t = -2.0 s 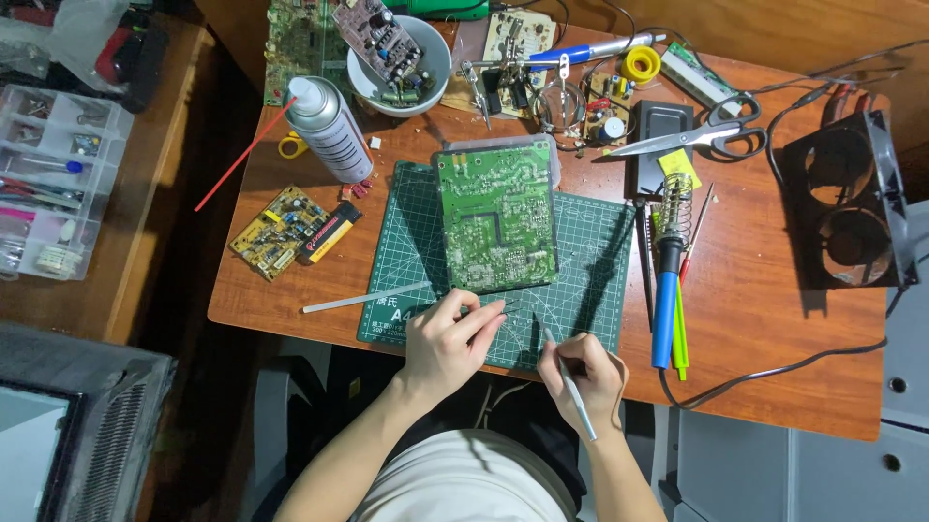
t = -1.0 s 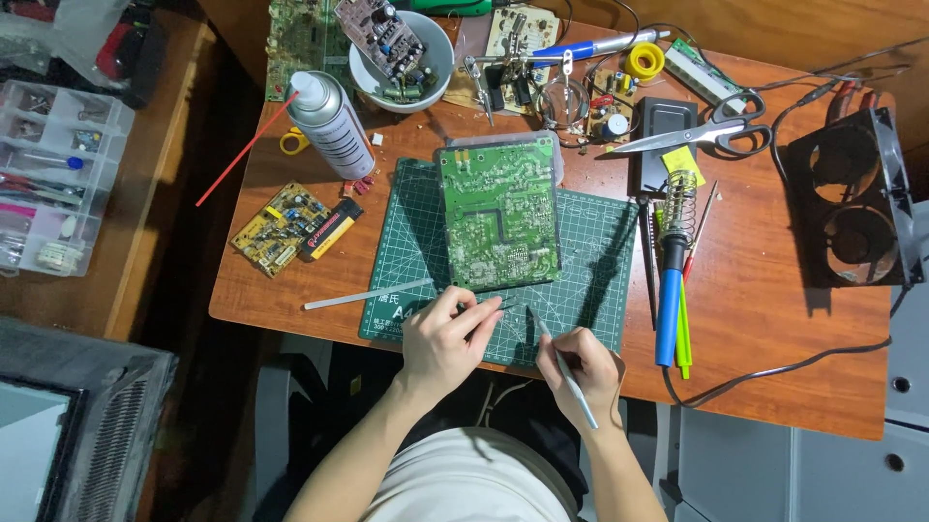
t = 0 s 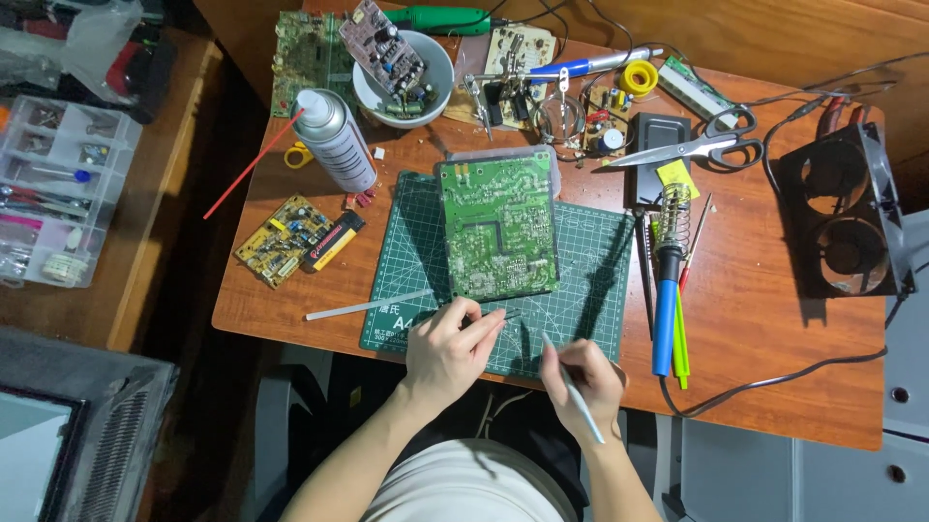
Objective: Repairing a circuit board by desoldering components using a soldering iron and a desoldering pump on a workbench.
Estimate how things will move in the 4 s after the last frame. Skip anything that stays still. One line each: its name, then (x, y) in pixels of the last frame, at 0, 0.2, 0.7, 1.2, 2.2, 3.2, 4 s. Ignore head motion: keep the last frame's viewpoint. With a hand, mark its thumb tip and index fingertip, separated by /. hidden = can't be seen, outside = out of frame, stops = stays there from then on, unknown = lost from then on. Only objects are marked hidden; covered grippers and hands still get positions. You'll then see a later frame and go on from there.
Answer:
silver craft knife: (570, 387) (571, 380) (560, 376) (554, 386) (569, 387) (583, 332) (583, 332)
short thin black wire: (505, 318) (504, 315) (501, 315) (502, 316) (501, 318) (474, 310) (464, 305)
blue-handled soldering iron: (668, 286) (668, 286) (668, 286) (668, 286) (668, 286) (668, 286) (659, 345)
left hand: (501, 319)/(501, 312) (502, 317)/(502, 313) (499, 315)/(502, 315) (497, 314)/(503, 316) (497, 321)/(498, 316) (472, 317)/(464, 316) (460, 318)/(462, 302)
right hand: (547, 348)/(561, 371) (550, 345)/(563, 371) (543, 343)/(559, 370) (538, 344)/(559, 383) (552, 348)/(566, 377) (610, 337)/(589, 305) (646, 332)/(643, 315)

